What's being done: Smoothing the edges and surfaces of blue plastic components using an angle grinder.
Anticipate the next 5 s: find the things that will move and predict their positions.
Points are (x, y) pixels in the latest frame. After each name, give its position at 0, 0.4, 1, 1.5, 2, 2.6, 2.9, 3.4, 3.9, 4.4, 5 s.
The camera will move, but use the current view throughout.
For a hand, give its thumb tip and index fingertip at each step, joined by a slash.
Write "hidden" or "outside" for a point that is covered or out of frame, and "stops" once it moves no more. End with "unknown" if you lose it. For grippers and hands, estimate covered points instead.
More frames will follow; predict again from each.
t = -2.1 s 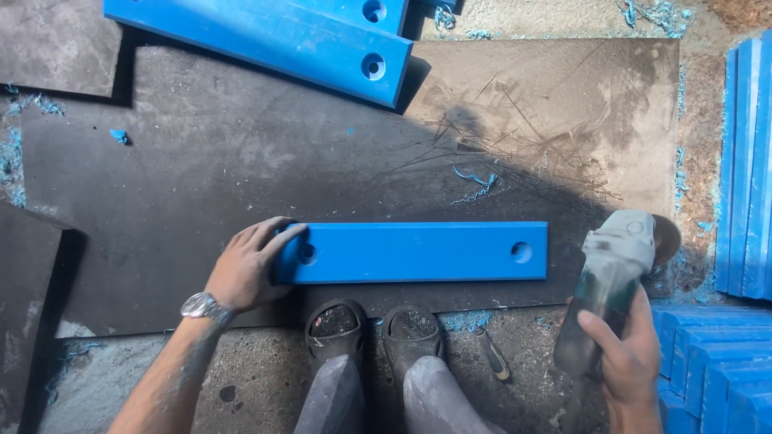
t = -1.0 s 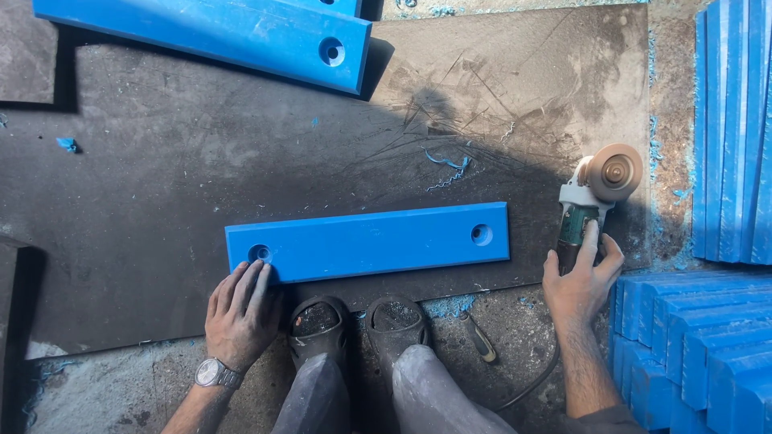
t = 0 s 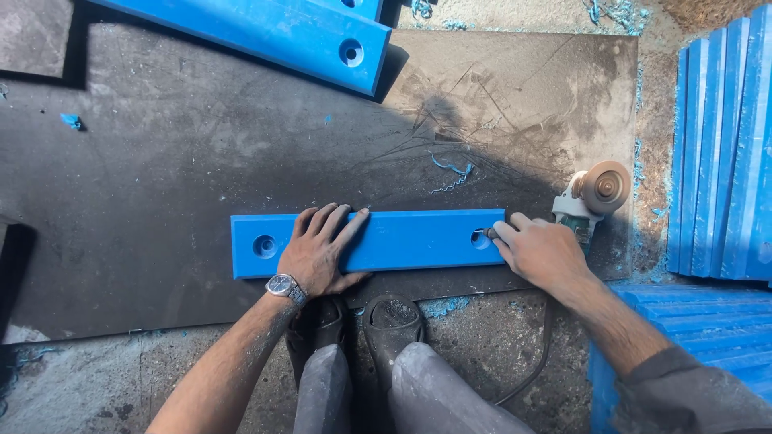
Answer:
hand deburring tool: (497, 233) (506, 231) (537, 209) (570, 185) (351, 134) (335, 198) (337, 198) (351, 210) (365, 222) (488, 271) outside
blue plastic plate with two holes: (369, 242) (369, 241) (373, 241) (377, 245) (435, 195) (452, 189) (455, 187) (455, 178) (454, 180) (390, 246) outside
left hand: (369, 275)/(363, 210) (367, 278)/(363, 212) (368, 273)/(367, 210) (312, 283)/(295, 210) (344, 244)/(319, 172) (325, 245)/(292, 176) (322, 245)/(288, 177) (316, 239)/(285, 178) (316, 239)/(283, 172) (241, 344)/(215, 257) unknown
right hand: (497, 242)/(504, 228) (503, 239)/(516, 234) (476, 236)/(482, 234) (567, 189)/(566, 187) (356, 144)/(354, 129) (336, 208)/(328, 197) (338, 208)/(345, 197) (301, 216)/(302, 205) (366, 227)/(375, 224) (502, 225)/(474, 233) outside

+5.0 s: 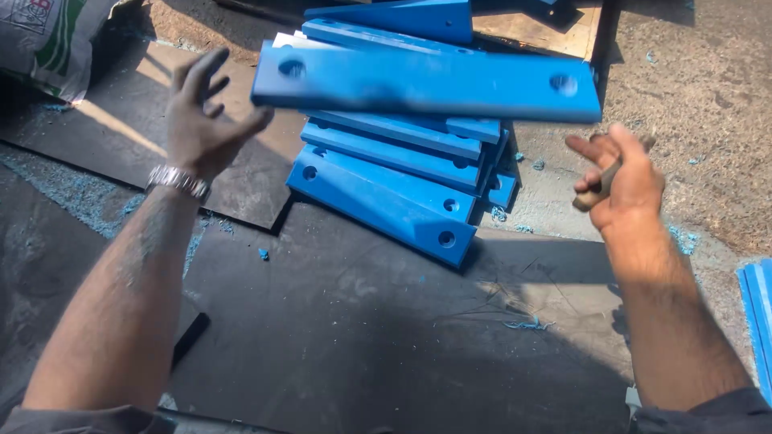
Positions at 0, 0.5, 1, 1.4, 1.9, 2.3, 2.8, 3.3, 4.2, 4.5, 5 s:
hand deburring tool: (603, 184) (602, 414) outside outside outside outside (510, 415) (538, 398) (523, 383) (537, 389) (546, 390)
blue plastic plate with two holes: (427, 84) (417, 52) (417, 52) (417, 52) hidden hidden hidden hidden hidden hidden hidden
blue plastic plate with two holes: hidden hidden outside outside outside (706, 287) (432, 385) (417, 372) (419, 376) stops
left hand: (271, 121)/(227, 59) (415, 369)/(412, 354) (455, 403)/(449, 385) (408, 398)/(402, 386) (416, 401)/(406, 389) (425, 387)/(417, 385) (310, 357)/(302, 352) (419, 412)/(416, 352) (431, 426)/(433, 352) stops
right hand: (616, 133)/(603, 149) (578, 389)/(568, 382) outside outside outside outside/(750, 410) outside/(507, 370) (541, 414)/(536, 385) (530, 395)/(531, 385) (534, 397)/(547, 394) (517, 425)/(524, 420)

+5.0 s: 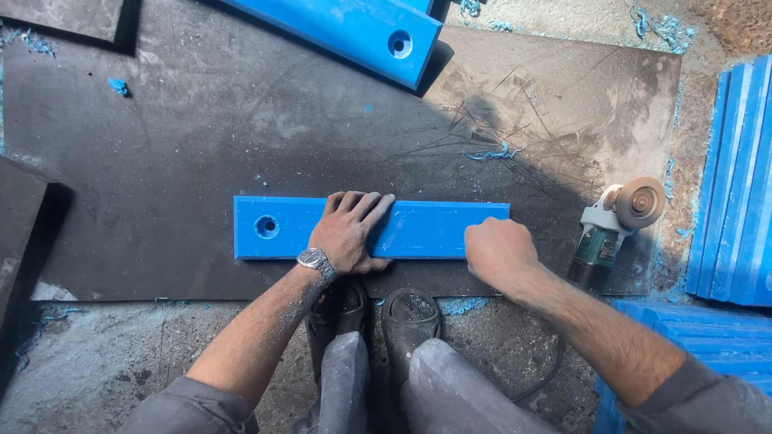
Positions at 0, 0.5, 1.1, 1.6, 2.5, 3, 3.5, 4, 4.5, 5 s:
angle grinder: (602, 239) (602, 239) (602, 239) (602, 239) (602, 239) (602, 239) (602, 239) (598, 246) (617, 263) (637, 279)
hand deburring tool: (514, 223) (524, 223) (478, 221) (354, 201) (378, 207) (392, 210) (428, 296) (415, 296) stops
blue plastic plate with two holes: (373, 229) (370, 228) (435, 207) (416, 210) (408, 209) (406, 210) (454, 209) (448, 213) (439, 194) (444, 195)
left hand: (389, 269)/(388, 193) (351, 267)/(354, 192) (380, 250)/(361, 176) (334, 248)/(309, 175) (335, 240)/(313, 175) (335, 247)/(310, 177) (386, 248)/(385, 198) (382, 251)/(420, 191) (380, 198)/(382, 177) (384, 203)/(385, 181)
right hand: (479, 259)/(486, 253) (521, 229)/(527, 219) (470, 229)/(468, 206) (349, 212)/(349, 201) (325, 225)/(327, 216) (379, 210)/(386, 204) (434, 302)/(440, 276) (549, 271)/(613, 270) (607, 286)/(599, 270) (626, 297)/(608, 272)

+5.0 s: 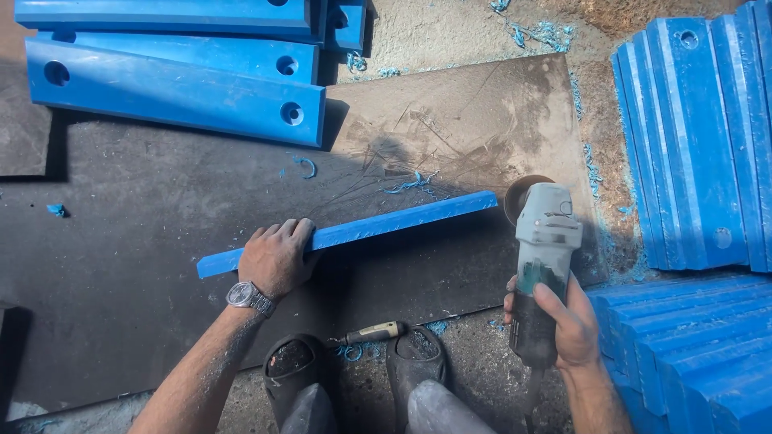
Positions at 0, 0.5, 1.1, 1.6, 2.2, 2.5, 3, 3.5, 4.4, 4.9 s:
angle grinder: (543, 268) (534, 258) (473, 269) (538, 266) (421, 277) (477, 267) (487, 265) (432, 283) (441, 282) (507, 270)
blue plastic plate with two holes: (350, 233) (349, 231) (347, 232) (350, 231) (352, 233) (347, 232) (343, 231) (348, 231) (345, 237) (406, 225)
left hand: (310, 252)/(305, 232) (311, 253)/(306, 229) (311, 253)/(307, 230) (312, 252)/(307, 229) (307, 250)/(307, 229) (309, 249)/(306, 226) (306, 244)/(304, 225) (306, 247)/(304, 226) (288, 262)/(289, 232) (281, 277)/(291, 241)
right hand: (540, 288)/(529, 265) (531, 273)/(522, 254) (470, 296)/(464, 272) (540, 277)/(526, 258) (422, 300)/(419, 277) (476, 284)/(470, 266) (486, 285)/(476, 266) (431, 308)/(428, 283) (447, 304)/(439, 279) (515, 295)/(506, 256)

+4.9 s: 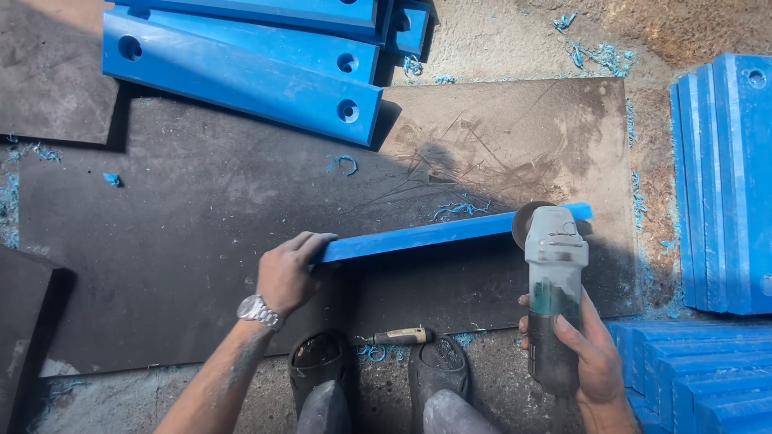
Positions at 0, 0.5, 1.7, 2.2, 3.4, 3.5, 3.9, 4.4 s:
angle grinder: (554, 289) (475, 297) (525, 281) (448, 304) (421, 309) (431, 307) (418, 312) (432, 324)
blue plastic plate with two holes: (446, 233) (479, 227) (472, 226) (476, 226) stops
left hand: (318, 270)/(332, 235) (355, 266)/(360, 236) (346, 265)/(354, 237) stops
right hand: (558, 316)/(546, 275) (480, 327)/(481, 272) (525, 307)/(535, 259) (448, 335)/(456, 277) (425, 345)/(433, 285) (430, 342)/(440, 284) (425, 347)/(428, 288) (443, 355)/(442, 292)

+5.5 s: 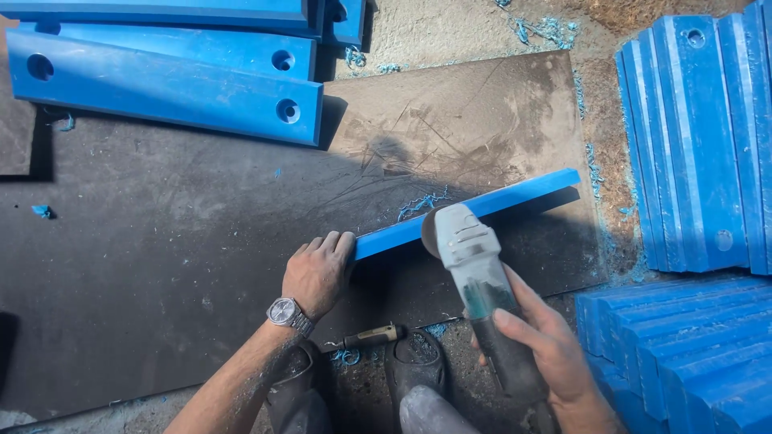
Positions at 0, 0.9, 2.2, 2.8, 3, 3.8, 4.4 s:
angle grinder: (482, 292) (588, 289) (691, 405) (641, 397) (701, 408) (583, 416) (640, 399)
blue plastic plate with two holes: (452, 217) (345, 209) (593, 279) (579, 269) (596, 275) (624, 291) (590, 276)
left hand: (343, 258)/(346, 245) (239, 239)/(166, 184) (569, 348)/(642, 316) (566, 336)/(649, 309) (569, 341)/(653, 314) (613, 367)/(679, 322) (581, 342)/(671, 317)
right hand: (498, 313)/(490, 262) (581, 316)/(557, 289) outside/(664, 385) outside/(622, 385) outside/(655, 384) outside/(618, 404) outside/(619, 389)

